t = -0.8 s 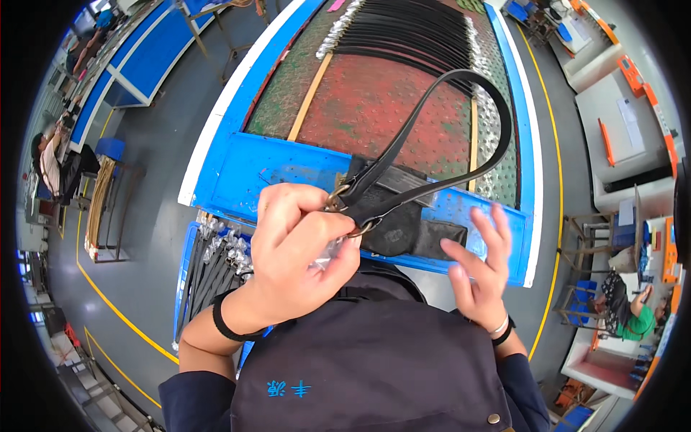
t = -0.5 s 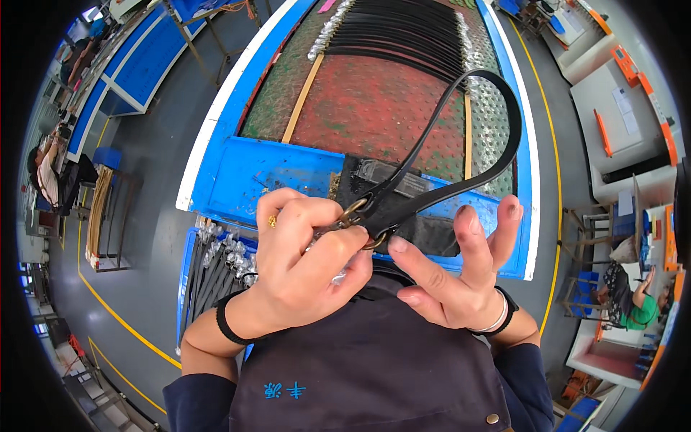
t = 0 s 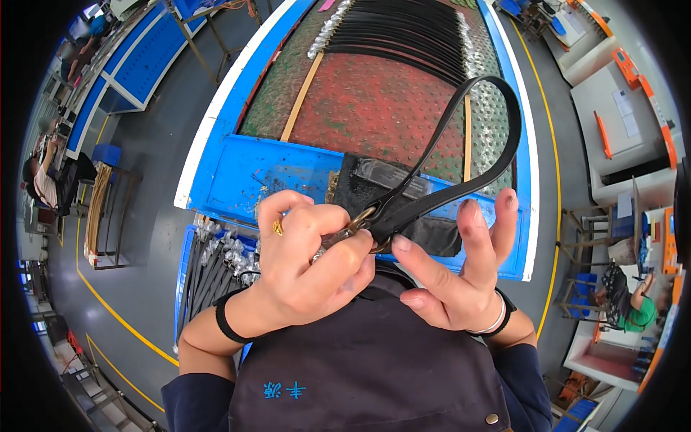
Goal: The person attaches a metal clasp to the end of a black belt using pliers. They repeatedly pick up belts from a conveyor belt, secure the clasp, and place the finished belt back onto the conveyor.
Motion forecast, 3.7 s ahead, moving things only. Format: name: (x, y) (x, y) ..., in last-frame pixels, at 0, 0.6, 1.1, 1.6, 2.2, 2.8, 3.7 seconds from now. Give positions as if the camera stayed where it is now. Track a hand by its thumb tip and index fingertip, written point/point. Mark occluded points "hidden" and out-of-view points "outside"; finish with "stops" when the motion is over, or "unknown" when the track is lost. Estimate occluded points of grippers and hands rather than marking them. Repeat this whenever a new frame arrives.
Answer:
black leather strap with metal clasps: (506, 92) (456, 117) (477, 159) (481, 181) (473, 147) (493, 177) (494, 134)
left hand: (350, 246)/(366, 238) (321, 222)/(315, 212) (340, 236)/(336, 224) (343, 261)/(339, 250) (338, 248)/(342, 237) (346, 275)/(357, 261) (322, 244)/(318, 231)
right hand: (400, 296)/(394, 243) (438, 246)/(439, 227) (466, 274)/(462, 248) (421, 292)/(414, 260) (451, 258)/(451, 248) (423, 294)/(410, 257) (436, 247)/(436, 239)

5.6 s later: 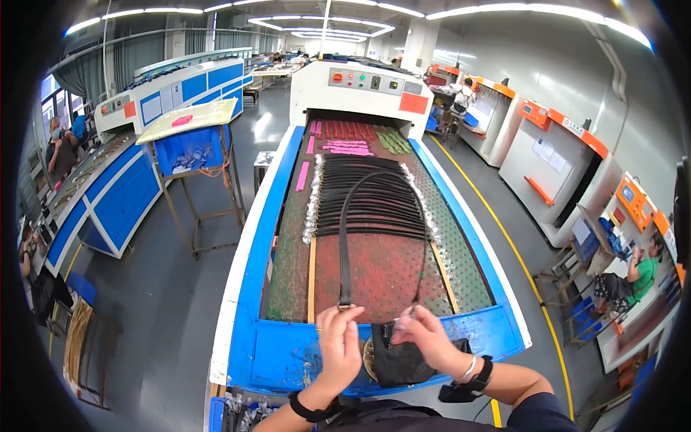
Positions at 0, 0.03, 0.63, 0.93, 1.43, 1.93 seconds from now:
black leather strap with metal clasps: (382, 173) (385, 175) (400, 281) (393, 268) (377, 235) (378, 237)
left hand: (354, 322)/(362, 312) (348, 320)/(357, 312) (305, 287)/(309, 274) (310, 277)/(308, 274) (309, 244)/(306, 244) (309, 243)/(306, 243)
right hand: (405, 320)/(404, 323) (412, 318)/(410, 321) (489, 288)/(493, 289) (471, 275)/(473, 273) (445, 252)/(446, 252) (441, 252)/(442, 250)

